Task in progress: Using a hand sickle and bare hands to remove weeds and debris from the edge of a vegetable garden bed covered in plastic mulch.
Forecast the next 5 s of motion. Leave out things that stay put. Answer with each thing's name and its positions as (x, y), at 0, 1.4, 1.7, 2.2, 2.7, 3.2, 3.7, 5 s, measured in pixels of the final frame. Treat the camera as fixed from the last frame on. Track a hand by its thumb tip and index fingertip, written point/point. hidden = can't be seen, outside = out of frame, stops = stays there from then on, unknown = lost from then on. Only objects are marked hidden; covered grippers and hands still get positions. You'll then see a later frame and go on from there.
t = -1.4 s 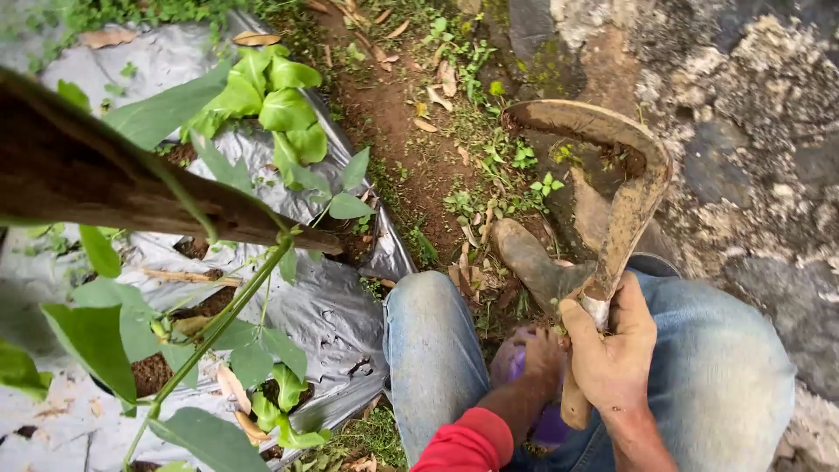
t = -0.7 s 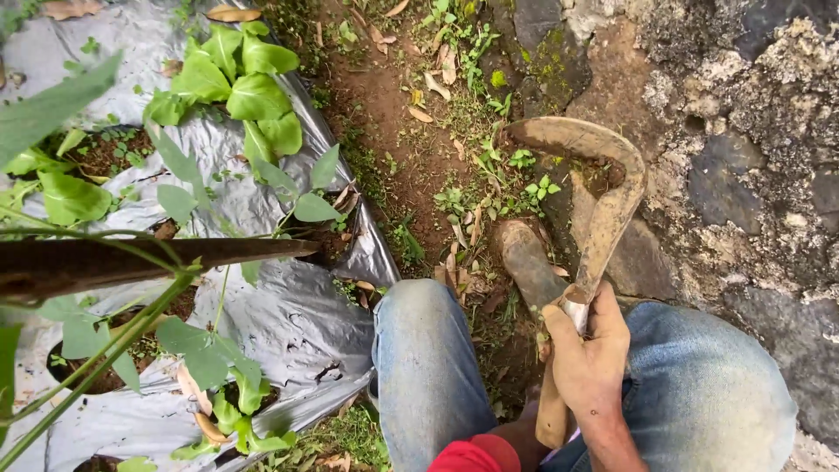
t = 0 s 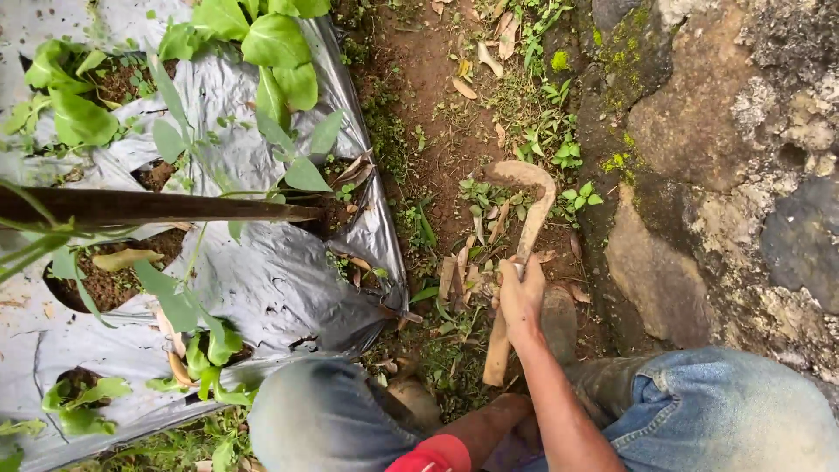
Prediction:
hand sickle with wooden handle: (527, 249) (485, 282) (495, 290) (519, 215) (486, 202) (490, 204) (499, 176) (504, 217)
clump of weeds and dry leaves: (465, 262) (465, 262) (463, 275) (454, 278) stops
left hand: (509, 422)/(503, 415) (455, 330)/(454, 331) (453, 329)/(450, 331) (455, 331)/(458, 339) (454, 332)/(453, 336) (456, 329)/(451, 333) (456, 329)/(452, 337) (458, 324)/(455, 325)
right hand: (507, 266)/(507, 264) (481, 286)/(477, 289) (489, 296)/(482, 302) (515, 215)/(509, 216) (482, 202)/(469, 209) (488, 208)/(473, 217) (495, 179)/(490, 183) (497, 221)/(494, 220)

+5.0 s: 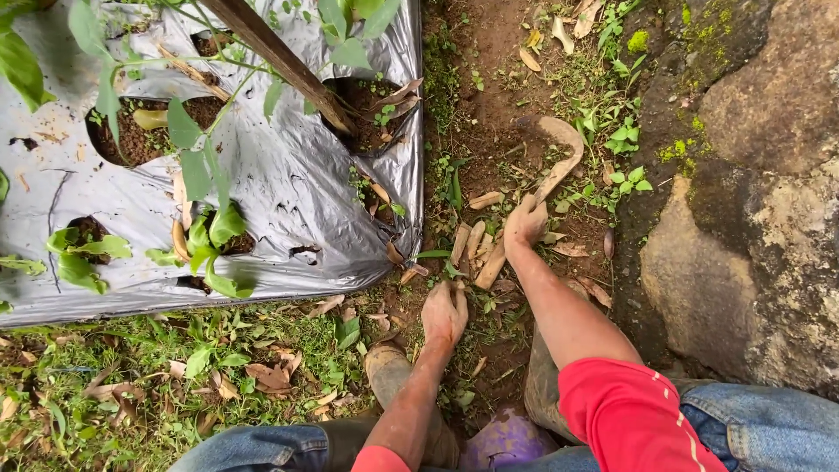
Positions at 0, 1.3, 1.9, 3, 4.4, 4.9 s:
hand sickle with wooden handle: (537, 197) (538, 199) (538, 198) (510, 289) (501, 279) (501, 279)
clump of weeds and dry leaves: (472, 236) (487, 194) (482, 249) (459, 297) (469, 280) (469, 280)
left hand: (461, 294)/(459, 295) (501, 165)/(484, 131) (464, 251)/(476, 244) (458, 313)/(457, 306) (403, 278)/(410, 278) (403, 271)/(412, 269)
right hand: (529, 198)/(526, 200) (529, 198)/(517, 209) (530, 200)/(523, 205) (505, 291)/(503, 293) (415, 296)/(426, 268) (407, 280)/(413, 275)

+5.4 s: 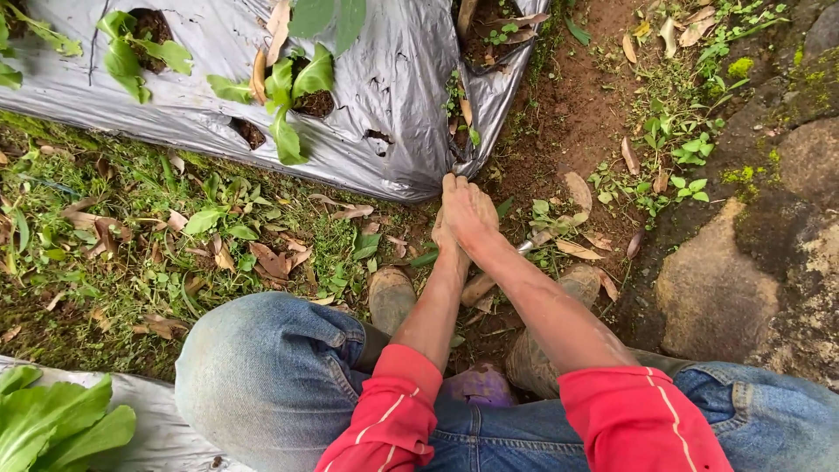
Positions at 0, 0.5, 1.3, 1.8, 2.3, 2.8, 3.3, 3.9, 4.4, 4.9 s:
curved tan dry leaf: (465, 111) (465, 111) (465, 111) (465, 111) (465, 111) (465, 111) (465, 111) (484, 92) (486, 137) (486, 137)
bunch of brown leaves and weed sprouts: (518, 29) (518, 29) (518, 29) (518, 29) (558, 16) outside hidden hidden hidden hidden
left hand: (454, 207)/(455, 212) (452, 205)/(454, 207) (464, 218)/(462, 219) (465, 217)/(466, 225) (467, 217)/(468, 225) (469, 218)/(470, 226) (472, 236)/(468, 240) (519, 276)/(519, 275) (272, 52)/(272, 47) outside
right hand: (447, 197)/(451, 193) (450, 205)/(463, 206) (467, 133)/(478, 113) (528, 69)/(527, 68) (553, 7)/(551, 15) (501, 6)/(502, 2) (471, 147)/(473, 139) (477, 145)/(483, 141) (513, 249)/(504, 211) (489, 194)/(484, 176)

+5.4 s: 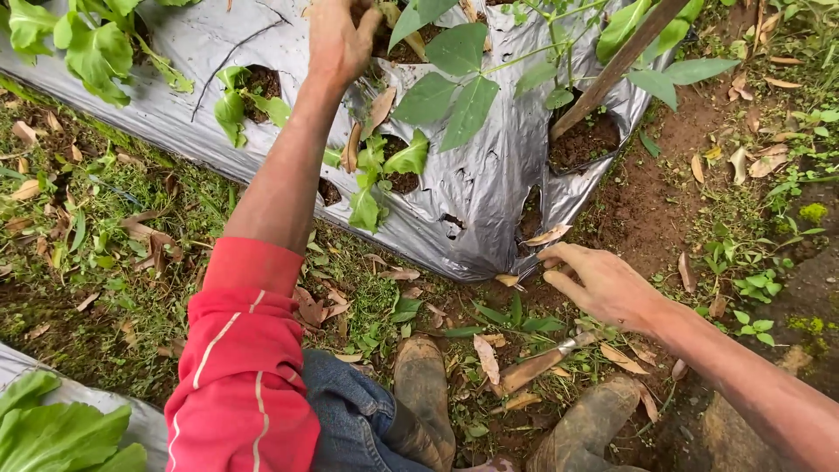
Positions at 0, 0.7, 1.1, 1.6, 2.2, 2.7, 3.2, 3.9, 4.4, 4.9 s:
wilted yellow leaf: (401, 26) hidden hidden hidden hidden hidden hidden hidden outside outside
right hand: (545, 277)/(538, 258) (526, 252)/(520, 243) (464, 159)/(481, 134) (462, 156)/(485, 146) (465, 152)/(474, 115) (462, 149)/(472, 112) (465, 158)/(479, 147) (466, 152)/(476, 123) (463, 153)/(475, 117) (464, 154)/(474, 111)

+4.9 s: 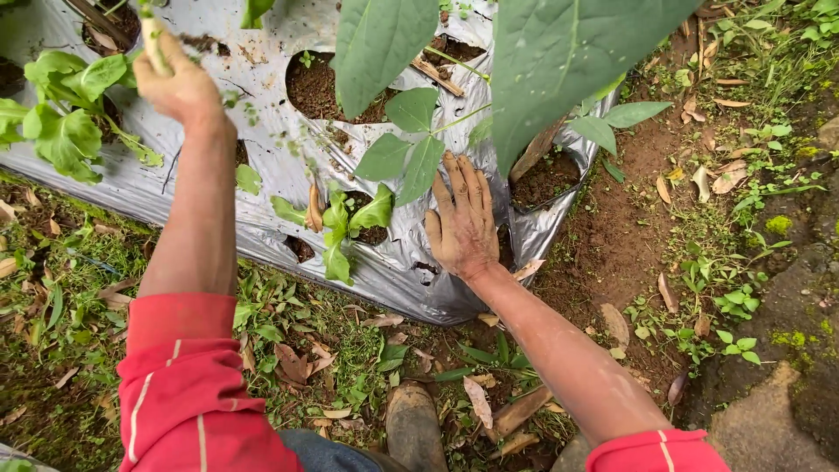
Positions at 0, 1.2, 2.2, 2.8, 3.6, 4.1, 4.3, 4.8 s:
small lettuce plant: (246, 178) (246, 178) (246, 178) (205, 164) (176, 179) (194, 165) (307, 128) (296, 73)
wilted yellow leaf: (156, 46) (115, 254) stops
left hand: (164, 38)/(169, 38) (371, 136)/(360, 113) (155, 242)/(132, 247) (223, 161)/(207, 160) (192, 169)/(194, 168) (215, 154)/(220, 149) (338, 138)/(318, 120) (322, 80)/(302, 68)
right hand: (429, 210)/(433, 170) (431, 213)/(435, 178) (428, 212)/(431, 176) (428, 213)/(433, 182) (428, 214)/(437, 183) stops

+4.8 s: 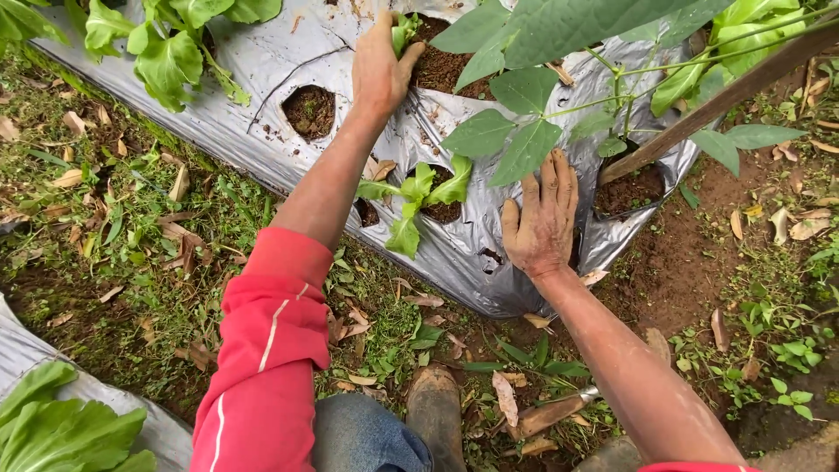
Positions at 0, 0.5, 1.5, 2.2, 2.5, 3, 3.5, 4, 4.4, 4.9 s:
small lettuce plant: (402, 31) (381, 19) hidden (434, 81) (459, 78) (432, 103) (397, 136) (431, 297) (421, 275) hidden
short flat wooden stick: (560, 73) (560, 73) (560, 73) (560, 73) (560, 73) (500, 91) (427, 112) (471, 308) (441, 297) (413, 309)
left hand: (421, 44)/(404, 27) (394, 16)/(385, 4) (481, 28)/(505, 17) (436, 92)/(449, 84) (460, 81)/(469, 76) (524, 54)/(521, 42) (438, 151)/(424, 129) (474, 299)/(464, 262) (433, 290)/(427, 258) (435, 316)/(416, 292)
right hand: (510, 198)/(525, 176) (511, 199)/(524, 176) (510, 201)/(524, 177) (512, 202)/(526, 174) (512, 200)/(528, 188) (514, 200)/(526, 161) (490, 241)/(486, 218) (465, 305)/(450, 330) (460, 302)/(441, 304) (430, 307)/(416, 319)

